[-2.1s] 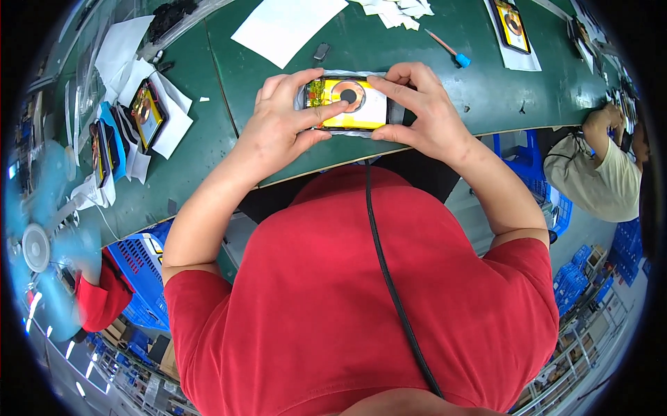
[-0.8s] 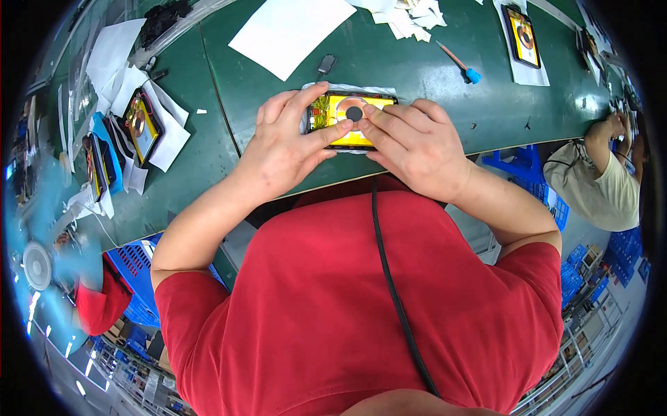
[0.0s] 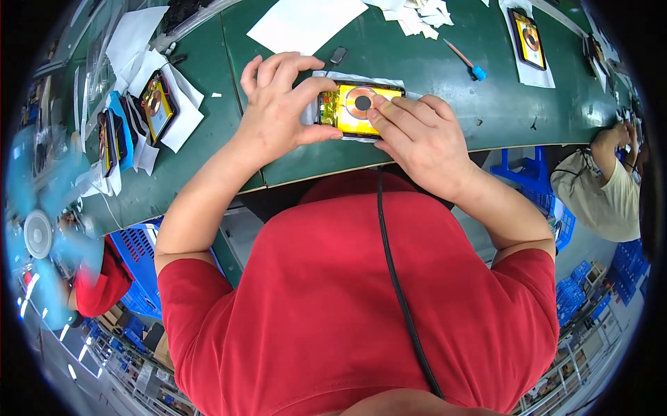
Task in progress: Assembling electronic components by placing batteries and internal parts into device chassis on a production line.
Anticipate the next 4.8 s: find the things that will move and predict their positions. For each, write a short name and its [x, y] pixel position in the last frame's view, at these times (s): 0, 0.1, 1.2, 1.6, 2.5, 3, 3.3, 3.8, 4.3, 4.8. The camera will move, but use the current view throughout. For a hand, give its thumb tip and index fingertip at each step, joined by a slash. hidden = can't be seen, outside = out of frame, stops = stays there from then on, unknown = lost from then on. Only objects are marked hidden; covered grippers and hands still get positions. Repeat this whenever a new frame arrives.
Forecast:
black phone chassis with yellow battery and copper coil: [360, 109] [359, 109] [361, 109] [359, 109] [360, 103] [368, 115] [386, 118] [559, 39] [542, 44] [542, 44]
white protective sleeve: [360, 78] [360, 78] [360, 78] [360, 78] [314, 100] [319, 93] [338, 81] [552, 67] [549, 92] [549, 92]
black phone chassis with yellow battery and copper coil: [157, 106] [157, 106] [157, 106] [157, 106] [157, 106] [157, 106] [157, 106] [157, 106] [163, 99] [132, 86]
left hand: [334, 133]/[329, 92] [334, 136]/[325, 92] [323, 127]/[322, 114] [321, 126]/[320, 119] [312, 95]/[301, 94] [336, 103]/[321, 74] [350, 94]/[333, 57] [210, 77]/[171, 58] [184, 123]/[160, 61] [166, 98]/[124, 52]

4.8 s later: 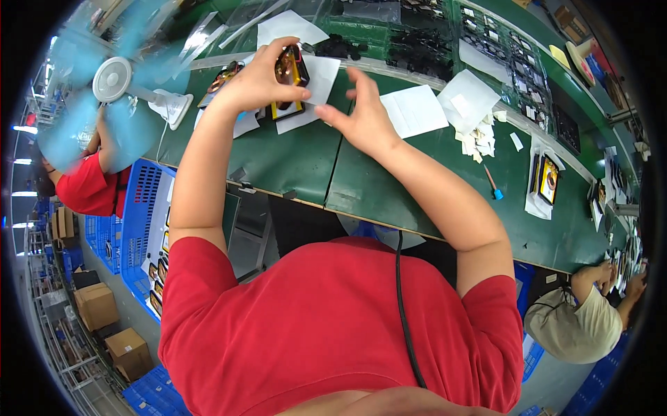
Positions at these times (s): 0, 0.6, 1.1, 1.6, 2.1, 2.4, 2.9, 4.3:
black phone chassis with yellow battery and copper coil: [291, 69] [384, 150] [365, 146] [314, 140] [352, 155] [394, 172] [397, 166] [400, 172]
white protective sleeve: [318, 81] [318, 81] [318, 81] [308, 86] [407, 177] [364, 170] stops
left hand: [305, 97]/[297, 41] [393, 180]/[383, 119] [330, 113]/[356, 110] [264, 122]/[295, 110] [319, 114]/[348, 122] [392, 130]/[396, 135] [388, 143]/[393, 117] [386, 129]/[398, 117]
right hand: [318, 118]/[352, 69] [400, 157]/[394, 132] [411, 143]/[395, 126] [333, 94]/[339, 67] [428, 162]/[426, 144] [419, 189]/[421, 167] [405, 166]/[406, 151] [394, 149]/[388, 141]

